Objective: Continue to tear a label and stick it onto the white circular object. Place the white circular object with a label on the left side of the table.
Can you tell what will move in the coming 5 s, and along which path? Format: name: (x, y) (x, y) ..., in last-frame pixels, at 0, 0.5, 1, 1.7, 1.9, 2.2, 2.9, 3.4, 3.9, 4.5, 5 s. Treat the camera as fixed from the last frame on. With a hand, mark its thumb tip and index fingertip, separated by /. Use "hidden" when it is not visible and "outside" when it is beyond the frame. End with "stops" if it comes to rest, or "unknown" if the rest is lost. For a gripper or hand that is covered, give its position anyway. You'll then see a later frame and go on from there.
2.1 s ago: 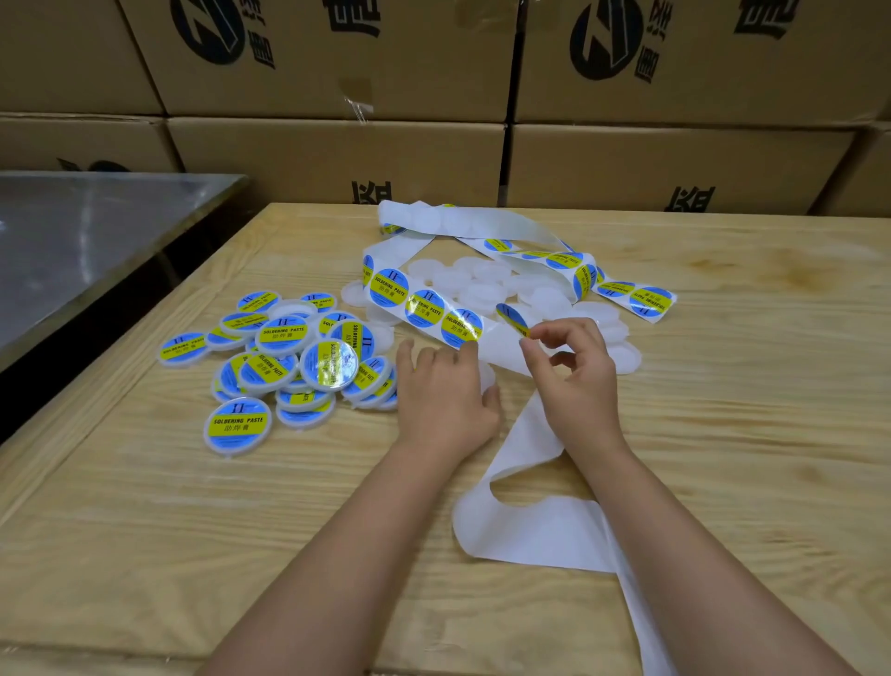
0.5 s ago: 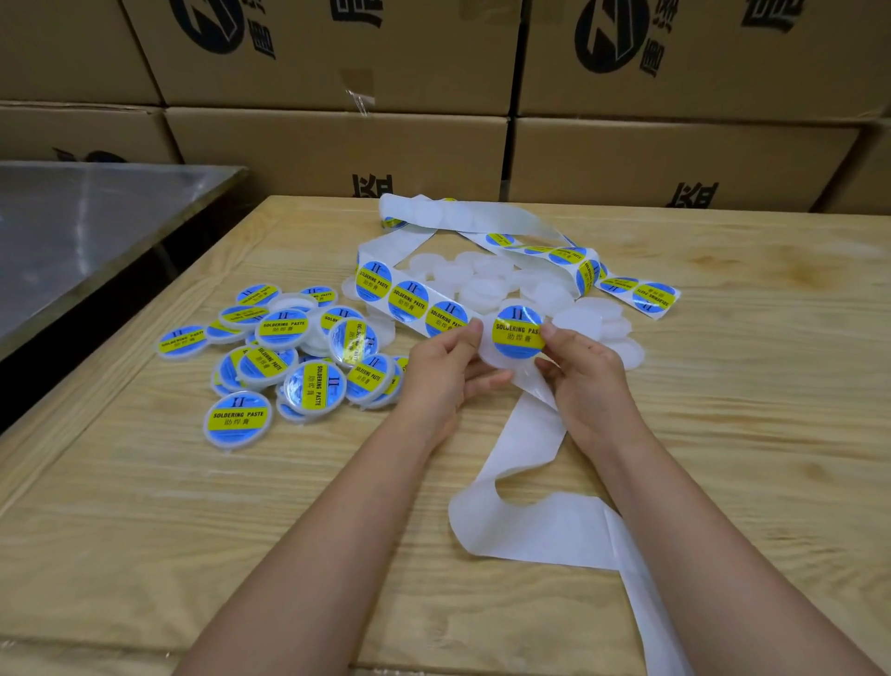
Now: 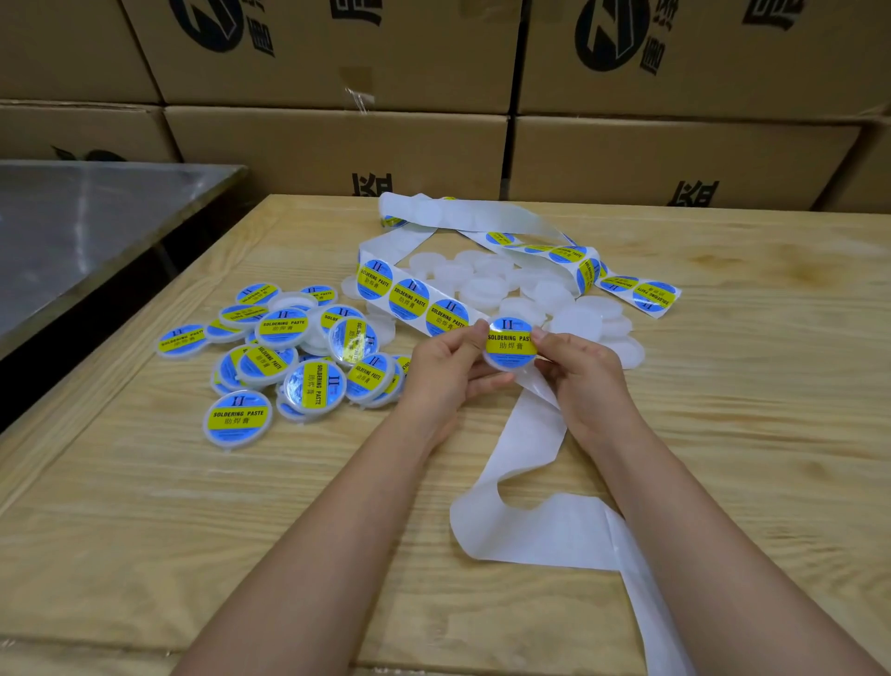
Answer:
long white backing strip with labels: (535, 385) (535, 385) (535, 385) (535, 385) (535, 385) (535, 385) (535, 385) (499, 323) (525, 316) (514, 344) (534, 339)
white round plastic lid: (507, 344) (508, 345) (506, 345) (524, 358) (529, 353) (509, 344) (453, 308) hidden hidden (363, 365) (363, 365)
round blue and yellow label: (510, 343) (509, 345) (508, 345) (525, 358) (529, 352) (510, 343) (457, 306) hidden hidden hidden hidden
round blue and yellow label: (447, 318) (447, 318) (447, 318) (447, 318) (447, 318) (447, 318) (447, 318) (447, 318) (447, 318) (485, 311) (501, 313)
left hand: (486, 322)/(508, 332) (487, 324)/(505, 336) (486, 327)/(506, 341) (504, 340)/(527, 346) (502, 337)/(526, 342) (481, 329)/(504, 331) (442, 307)/(450, 292) (371, 350)/(380, 336) (424, 330)/(424, 329) (489, 343)/(488, 311) (503, 345)/(491, 305)
right hand: (527, 334)/(523, 347) (526, 336)/(526, 349) (524, 338)/(531, 343) (538, 323)/(552, 341) (511, 332)/(549, 334) (489, 352)/(523, 325) (536, 328)/(573, 288) (528, 351)/(528, 321) (565, 358)/(545, 312) (538, 353)/(520, 347) (530, 336)/(526, 330)

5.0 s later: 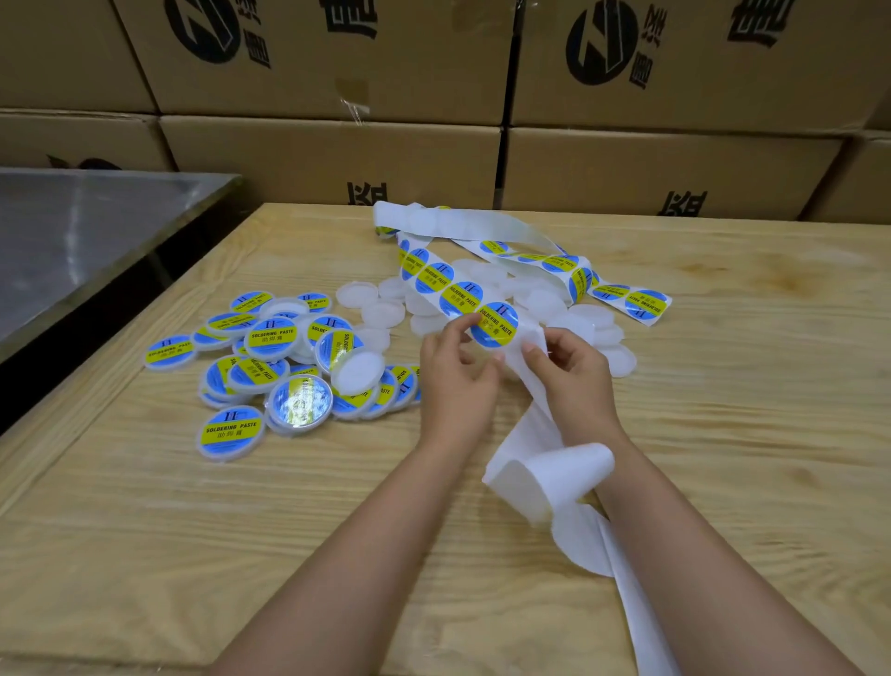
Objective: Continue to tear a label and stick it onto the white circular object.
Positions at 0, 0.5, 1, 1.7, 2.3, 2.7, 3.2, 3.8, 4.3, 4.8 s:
long white backing strip with labels: (526, 348) (527, 345) (517, 347) (505, 330) (494, 335) (503, 330) (490, 384) (499, 378) (421, 324) (481, 340)
round blue and yellow label: (493, 325) (499, 337) (479, 330) (488, 333) (483, 327) (484, 332) (485, 336) (476, 320) (502, 315) (511, 306)
left hand: (496, 354)/(485, 314) (509, 345)/(500, 330) (483, 337)/(489, 337) (472, 330)/(482, 331) (455, 323)/(465, 327) (461, 327)/(472, 331) (460, 329)/(466, 333) (454, 320)/(457, 321) (506, 342)/(498, 335) (520, 384)/(517, 367)
right hand: (523, 345)/(519, 339) (520, 343)/(516, 333) (533, 355)/(527, 322) (523, 369)/(502, 343) (523, 362)/(515, 355) (515, 354)/(500, 336) (504, 379)/(498, 354) (501, 343)/(495, 340) (518, 331)/(517, 323) (539, 318)/(535, 313)

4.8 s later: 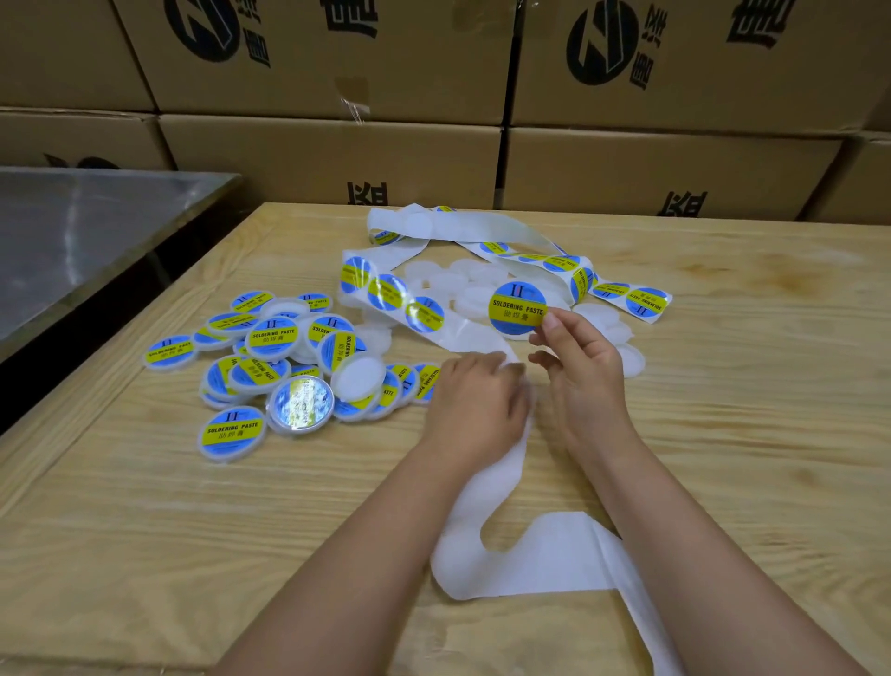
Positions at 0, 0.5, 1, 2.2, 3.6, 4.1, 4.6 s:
long white backing strip with labels: (484, 342) (498, 356) (510, 309) stops
round blue and yellow label: (517, 308) (512, 303) (511, 303) (538, 281) (516, 343) stops
left hand: (523, 385)/(519, 368) (528, 416)/(548, 414) (439, 351)/(419, 328) (493, 356)/(493, 332) (492, 349)/(500, 350) (495, 355)/(504, 353) (500, 343)/(499, 356)
right hand: (542, 319)/(539, 314) (543, 321)/(527, 311) (534, 337)/(524, 315) (515, 347)/(545, 291) (532, 334)/(532, 350) stops

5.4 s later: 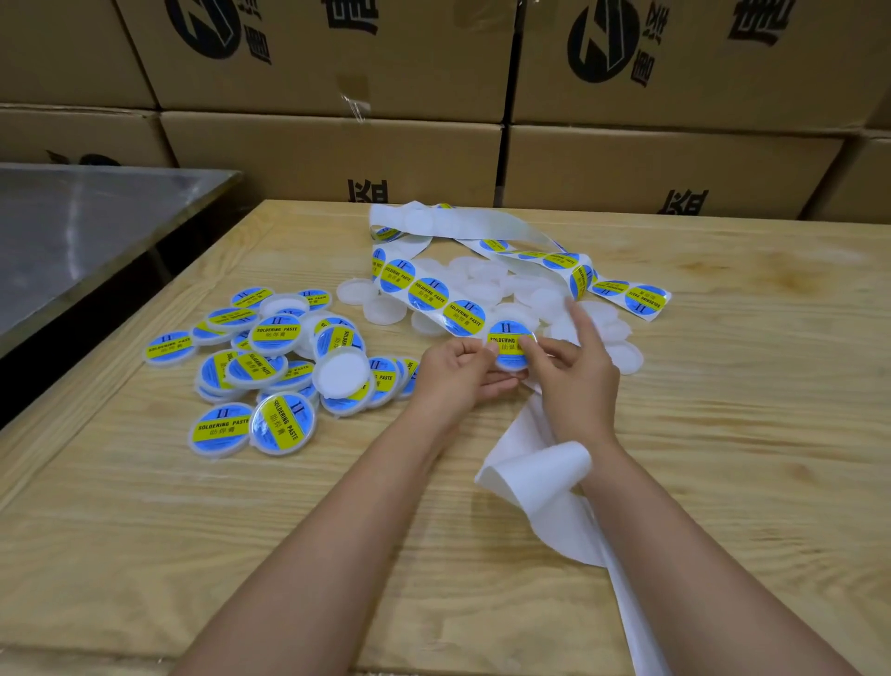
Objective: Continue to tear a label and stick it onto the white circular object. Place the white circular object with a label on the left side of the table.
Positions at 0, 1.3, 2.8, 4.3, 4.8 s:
long white backing strip with labels: (466, 318) (466, 318) (515, 369) (500, 360) (492, 358)
white round plastic lid: (510, 346) (495, 348) (375, 342) stops
round blue and yellow label: (465, 316) (465, 316) (499, 357) (475, 336) (478, 322)
left hand: (497, 343)/(502, 352) (470, 337)/(479, 347) (492, 364)/(475, 347) (471, 341)/(480, 347) (463, 323)/(461, 326)
right hand: (524, 339)/(553, 298) (536, 334)/(523, 345) (529, 364)/(546, 373) (525, 355)/(513, 342) (529, 392)/(499, 375)

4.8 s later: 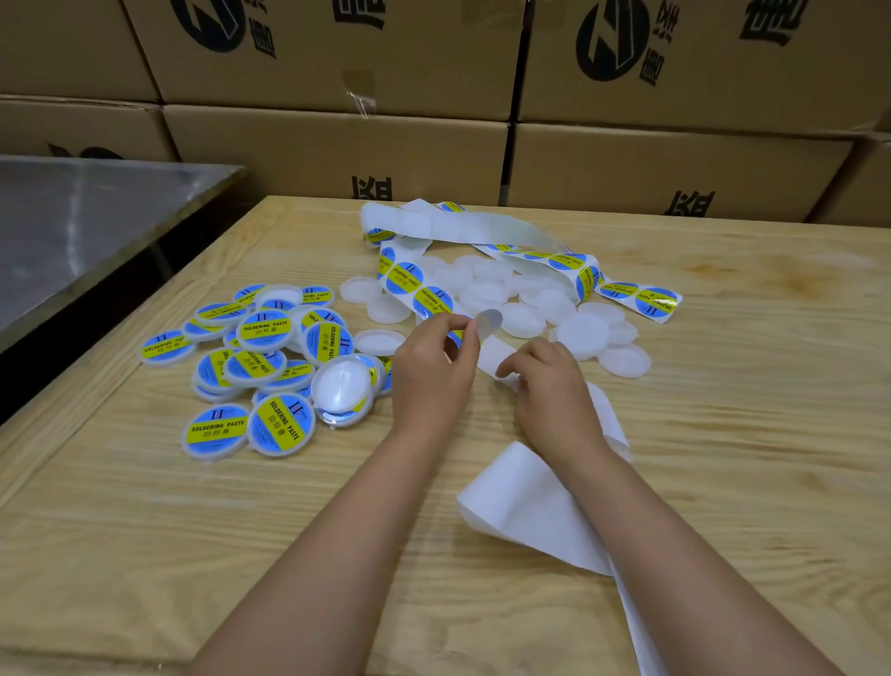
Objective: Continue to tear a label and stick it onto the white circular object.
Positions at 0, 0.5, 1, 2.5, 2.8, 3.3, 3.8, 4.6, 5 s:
long white backing strip with labels: (497, 360) (540, 328) stops
round blue and yellow label: (484, 323) (506, 334) (526, 317) (559, 287) (560, 281) (555, 278) (509, 337) (498, 353) (497, 356)
left hand: (469, 324)/(467, 327) (498, 341)/(497, 338) (516, 347)/(510, 328) (486, 351)/(484, 327) (491, 369)/(495, 339) (476, 340)/(498, 345) (471, 350)/(494, 343) (483, 346)/(501, 343) (482, 348)/(497, 345)
right hand: (535, 395)/(505, 377) (518, 343)/(511, 346) (532, 333)/(530, 339) (528, 341)/(547, 309) (524, 336)/(547, 302) (520, 347)/(541, 300) (525, 337)/(523, 346) (515, 353)/(516, 365) (514, 354)/(519, 366)

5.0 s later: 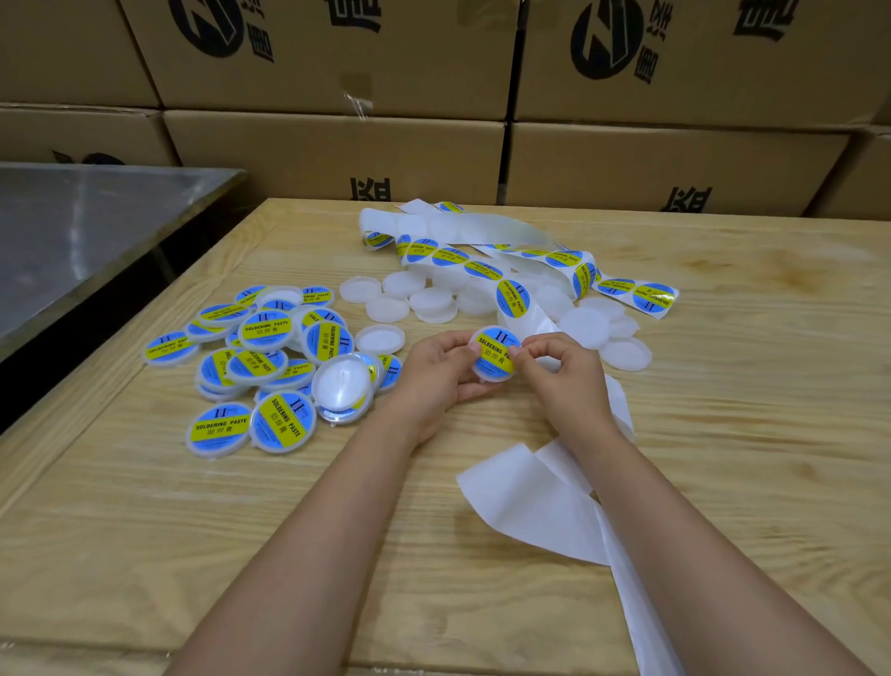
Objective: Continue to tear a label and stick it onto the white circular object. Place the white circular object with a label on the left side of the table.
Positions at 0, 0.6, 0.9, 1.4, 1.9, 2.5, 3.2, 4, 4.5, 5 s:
long white backing strip with labels: (533, 323) (533, 323) (533, 323) (533, 323) (533, 323) (517, 345) (519, 356) (519, 389) (517, 403) (506, 403)
white round plastic lid: (493, 355) (503, 347) (502, 348) (517, 357) (497, 341) (466, 340) (425, 341) (382, 343) stops
round blue and yellow label: (494, 353) (505, 347) (504, 348) (517, 357) (497, 341) (466, 340) (425, 341) (382, 343) stops
left hand: (479, 345)/(494, 341) (489, 345)/(494, 340) (490, 346)/(496, 338) (507, 361)/(514, 345) (473, 332)/(492, 331) (442, 331)/(455, 304) (382, 335)/(389, 309) (505, 375)/(491, 341) (499, 384)/(497, 352) (488, 379)/(500, 350)
right hand: (511, 350)/(516, 362) (514, 339)/(526, 354) (513, 337)/(555, 318) (523, 329)/(540, 356) (493, 349)/(515, 348) (535, 328)/(526, 337) (532, 365)/(537, 370) (543, 337)/(533, 331) (542, 343)/(530, 342) (526, 360)/(515, 349)

